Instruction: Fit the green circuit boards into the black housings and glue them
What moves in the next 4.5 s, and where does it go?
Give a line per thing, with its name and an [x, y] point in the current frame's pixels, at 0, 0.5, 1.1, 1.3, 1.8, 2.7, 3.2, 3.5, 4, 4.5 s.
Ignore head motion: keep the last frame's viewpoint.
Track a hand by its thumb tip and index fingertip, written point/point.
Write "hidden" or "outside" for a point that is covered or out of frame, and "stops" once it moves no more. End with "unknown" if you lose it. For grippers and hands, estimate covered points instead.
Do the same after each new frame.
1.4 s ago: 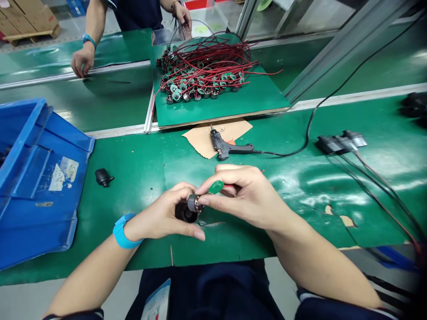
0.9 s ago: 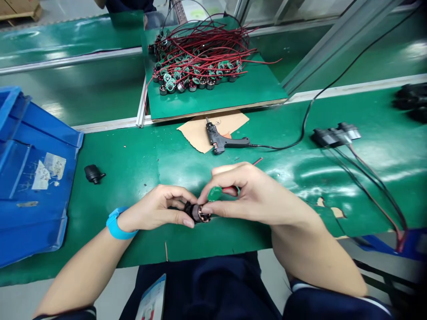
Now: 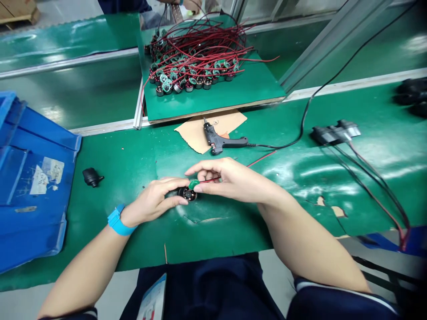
black hot glue gun: [218, 141] [218, 141] [218, 141] [218, 141] [218, 141] [248, 167] [227, 176] [211, 183] [211, 142] [214, 143]
black plastic housing: [185, 193] [186, 203] [159, 196] [160, 198] [162, 193] [146, 187] [149, 188] [147, 189] [147, 194] [165, 190]
green circuit board with coil and wires: [193, 185] [197, 192] [173, 186] [172, 185] [171, 183] [159, 175] [161, 177] [161, 178] [162, 183] [171, 183]
left hand: [188, 201]/[193, 186] [189, 214]/[198, 199] [181, 193]/[173, 181] [177, 194]/[171, 180] [175, 189]/[171, 177] [167, 182]/[156, 169] [170, 183]/[159, 172] [169, 183]/[157, 172] [172, 188]/[159, 176] [181, 191]/[176, 188]
right hand: [195, 190]/[186, 179] [188, 207]/[183, 187] [179, 196]/[179, 188] [171, 216]/[165, 199] [169, 215]/[161, 202] [223, 185]/[224, 180] [204, 190]/[216, 186] [206, 177]/[215, 178] [209, 158]/[203, 142] [185, 180]/[177, 181]

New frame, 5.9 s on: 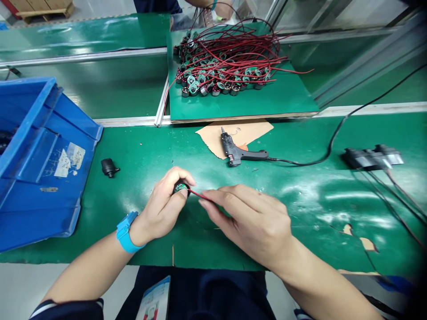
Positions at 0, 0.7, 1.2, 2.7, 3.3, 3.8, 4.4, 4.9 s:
black plastic housing: [180, 189] [197, 202] [365, 159] [348, 158] stops
green circuit board with coil and wires: [181, 188] [200, 199] [368, 162] [356, 163] stops
black plastic housing: [109, 167] [109, 167] hidden [173, 188] [191, 210] [191, 206] [194, 212] [195, 213]
green circuit board with coil and wires: hidden hidden hidden [207, 185] [222, 218] [218, 212] [229, 207] [219, 201]
left hand: [185, 190]/[193, 190] [203, 208]/[207, 186] unknown
right hand: [205, 200]/[200, 197] [213, 211]/[202, 196] [356, 160]/[377, 157] [216, 184]/[196, 180] [220, 216]/[217, 216] [216, 206]/[215, 207] [219, 209]/[219, 210] [219, 205]/[208, 196]

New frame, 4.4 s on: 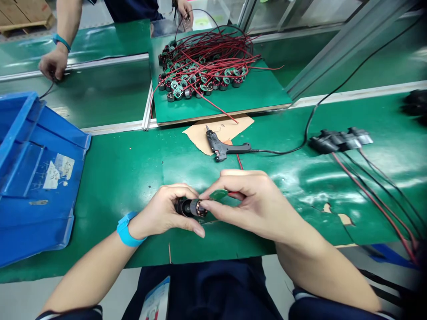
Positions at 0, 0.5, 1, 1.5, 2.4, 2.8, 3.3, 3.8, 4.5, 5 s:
black hot glue gun: [221, 148] [221, 148] [221, 148] [221, 148] [221, 148] [227, 146] [223, 170] [215, 177] [221, 143] [221, 143]
black plastic housing: [183, 207] [186, 208] [193, 206] [190, 194] [172, 193] [162, 182] [157, 180] [158, 180] [161, 188] [172, 188]
green circuit board with coil and wires: [212, 198] [203, 194] [198, 193] [199, 186] [186, 183] [173, 173] [169, 169] [169, 170] [176, 177] [183, 180]
left hand: [209, 240]/[195, 212] [209, 234]/[199, 210] [205, 230]/[203, 207] [196, 201]/[199, 193] [188, 191]/[180, 179] [177, 181]/[168, 172] [173, 178]/[164, 170] [174, 178]/[165, 170] [179, 186]/[171, 175] [186, 191]/[185, 177]
right hand: [203, 201]/[204, 202] [203, 197]/[193, 191] [201, 198]/[190, 192] [196, 196]/[188, 179] [203, 175]/[201, 171] [233, 153]/[226, 142] [213, 182]/[226, 184] [206, 189]/[219, 185] [205, 166]/[201, 158] [196, 180]/[193, 182]

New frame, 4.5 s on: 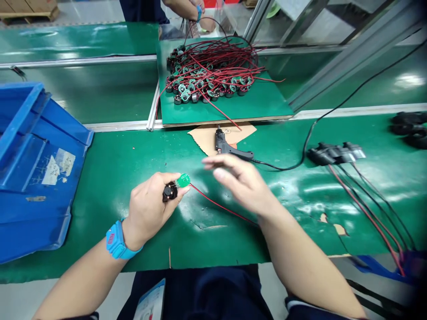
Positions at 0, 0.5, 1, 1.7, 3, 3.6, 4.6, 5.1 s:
black plastic housing: [169, 191] [179, 192] [185, 187] [183, 185] [244, 182] [328, 145] [333, 142] [335, 141]
green circuit board with coil and wires: [183, 180] [189, 183] [190, 182] [184, 183] [253, 186] [336, 150] hidden hidden
left hand: [185, 190]/[177, 177] [192, 195]/[191, 181] [193, 195]/[192, 177] [186, 187]/[193, 177] [204, 214]/[192, 167] [191, 237]/[199, 210] [31, 143]/[21, 140] [41, 142]/[35, 145]
right hand: [212, 170]/[207, 162] [202, 184]/[200, 186] [206, 187]/[198, 184] [203, 192]/[193, 189] [254, 192]/[255, 184] [329, 151]/[346, 145] unknown

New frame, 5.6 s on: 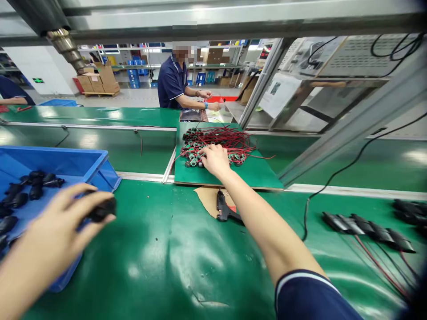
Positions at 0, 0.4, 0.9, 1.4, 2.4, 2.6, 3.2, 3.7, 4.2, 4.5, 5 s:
black plastic housing: hidden [145, 209] [164, 213] [178, 237] [197, 267] [197, 266] [195, 261] [194, 259] [196, 264] [184, 246] [173, 246]
green circuit board with coil and wires: hidden hidden [200, 149] [270, 265] [217, 254] [214, 254] [206, 251] [202, 256] [203, 263] [198, 241] [186, 238]
right hand: [201, 157]/[202, 154] [199, 158]/[200, 152] [198, 149]/[198, 148] [249, 239]/[248, 238] [208, 257]/[201, 254] [207, 257]/[200, 253] [208, 258]/[197, 247] [203, 260]/[193, 239] [196, 266]/[193, 242] [200, 244]/[199, 242] [236, 222]/[231, 204]

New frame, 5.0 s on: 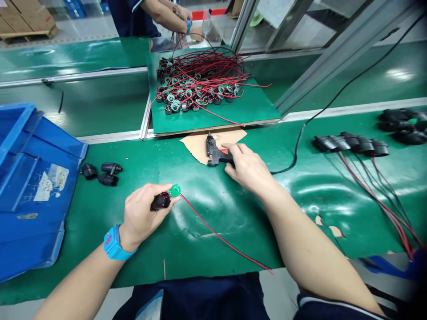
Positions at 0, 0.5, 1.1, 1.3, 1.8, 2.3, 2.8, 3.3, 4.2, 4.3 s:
black hot glue gun: [216, 154] [237, 169] [219, 186] [213, 196] [217, 158] stops
black plastic housing: [159, 202] [155, 195] [154, 198] [155, 197] [156, 201] [171, 201] [174, 200] [170, 199] [309, 151] [311, 149]
green circuit board with coil and wires: [174, 190] [169, 184] [168, 186] [169, 186] [172, 189] [178, 193] [175, 197] [171, 200] [316, 156] [318, 153]
black plastic housing: [107, 180] [107, 180] [107, 180] [107, 180] [107, 180] [107, 180] [107, 180] [107, 180] [111, 170] [111, 168]
left hand: [176, 198]/[169, 189] [171, 192]/[162, 183] [171, 194]/[163, 184] [171, 194]/[163, 185] [175, 198]/[165, 189] [183, 206]/[183, 190] [182, 207]/[187, 191] [173, 201]/[179, 199] [111, 168]/[102, 170] [115, 167]/[105, 169]
right hand: [228, 162]/[222, 146] [224, 184]/[234, 187] [209, 199]/[222, 199] [212, 190]/[220, 192] [200, 187]/[193, 178] [193, 194]/[190, 197] [193, 206]/[183, 204] [187, 207]/[178, 202] [305, 152]/[313, 150] [302, 145]/[307, 141]

